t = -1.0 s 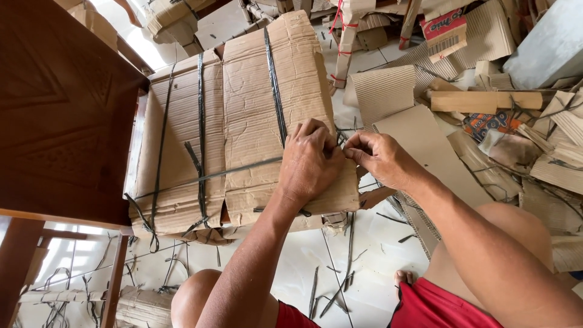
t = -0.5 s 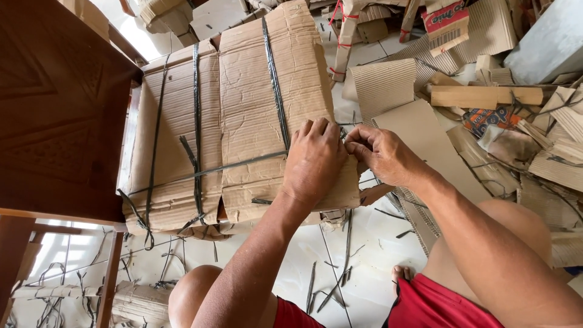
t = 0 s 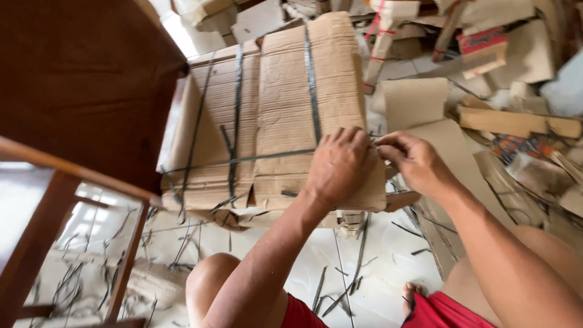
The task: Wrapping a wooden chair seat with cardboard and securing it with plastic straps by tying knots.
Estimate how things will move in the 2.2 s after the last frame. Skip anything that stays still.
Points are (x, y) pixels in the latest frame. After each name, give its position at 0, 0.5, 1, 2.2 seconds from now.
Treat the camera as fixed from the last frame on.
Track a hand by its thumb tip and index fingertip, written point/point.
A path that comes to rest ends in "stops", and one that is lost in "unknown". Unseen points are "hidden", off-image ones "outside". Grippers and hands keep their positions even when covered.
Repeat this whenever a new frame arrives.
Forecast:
black plastic strap: (278, 154) (265, 158) stops
left hand: (371, 155)/(364, 145) (387, 221)/(377, 162) (376, 224)/(371, 182) (298, 212)/(281, 171)
right hand: (383, 149)/(377, 146) (361, 175)/(356, 135) (354, 168)/(339, 152) (346, 188)/(341, 162)

